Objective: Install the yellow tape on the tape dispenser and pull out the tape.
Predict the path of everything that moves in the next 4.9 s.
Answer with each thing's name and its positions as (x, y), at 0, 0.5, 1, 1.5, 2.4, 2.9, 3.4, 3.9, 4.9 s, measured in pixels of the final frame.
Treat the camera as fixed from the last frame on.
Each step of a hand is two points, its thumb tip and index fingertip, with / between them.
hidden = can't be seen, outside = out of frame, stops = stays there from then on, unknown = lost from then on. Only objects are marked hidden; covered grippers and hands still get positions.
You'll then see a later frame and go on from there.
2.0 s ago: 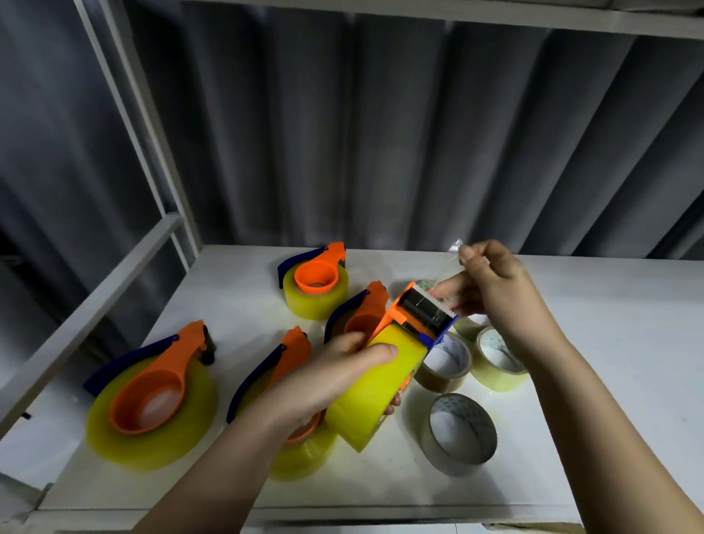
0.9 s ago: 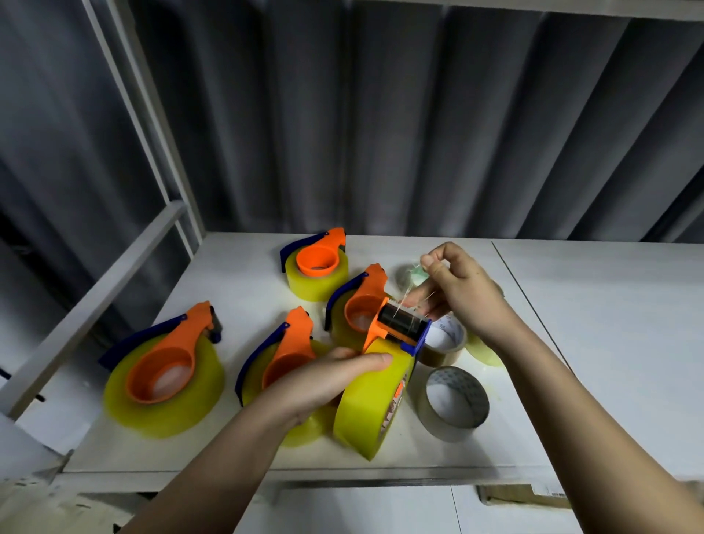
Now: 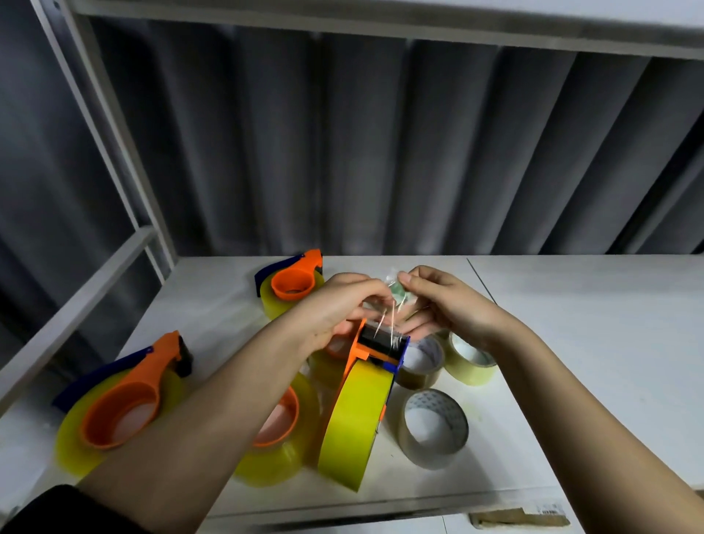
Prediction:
left hand: (392, 293)/(396, 300) (386, 287)/(386, 297) (387, 289)/(388, 295) (392, 295)/(396, 298) (387, 293)/(397, 302) (387, 292)/(387, 300) (386, 305)/(381, 306) (389, 311)/(379, 322) (379, 325)/(377, 331)
right hand: (394, 275)/(401, 290) (410, 277)/(414, 278) (404, 283)/(400, 282) (403, 296)/(397, 288) (390, 309)/(397, 295) (396, 303)/(391, 302) (391, 305)/(384, 308) (401, 303)/(387, 310) (386, 328)/(373, 322)

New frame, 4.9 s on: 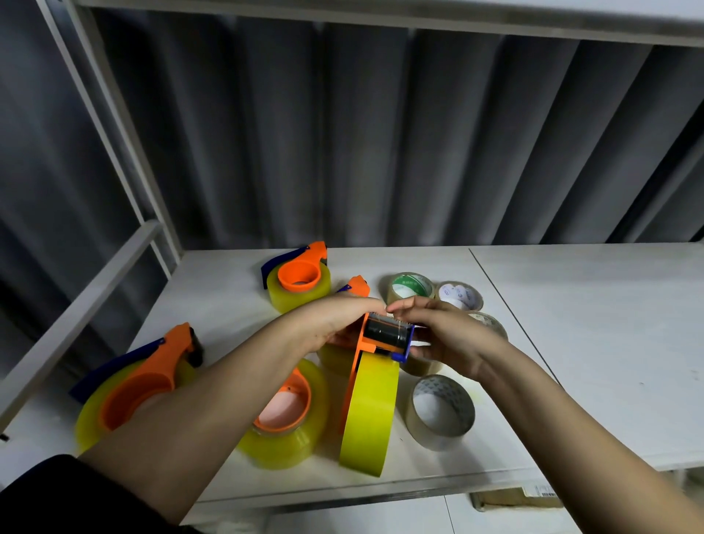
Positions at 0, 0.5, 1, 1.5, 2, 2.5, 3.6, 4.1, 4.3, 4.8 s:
orange and blue tape dispenser with yellow tape roll: (374, 392) (373, 391) (373, 392) (374, 389) (375, 390) (374, 387) (309, 261) (204, 251) (200, 264) (198, 285)
left hand: (388, 313)/(385, 319) (378, 320)/(378, 320) (379, 313)/(383, 311) (349, 292)/(370, 302) (351, 299)/(368, 304) (386, 391)/(383, 379) (336, 282)/(326, 256) (244, 270)/(226, 204) (231, 275)/(227, 244) (227, 297)/(224, 282)
right hand: (394, 316)/(382, 310) (397, 319)/(388, 311) (393, 367)/(403, 312) (394, 359)/(409, 303) (393, 361)/(386, 326) (396, 353)/(389, 323) (338, 217)/(330, 229) (238, 262)/(232, 259) (227, 274)/(231, 260) (229, 282)/(222, 288)

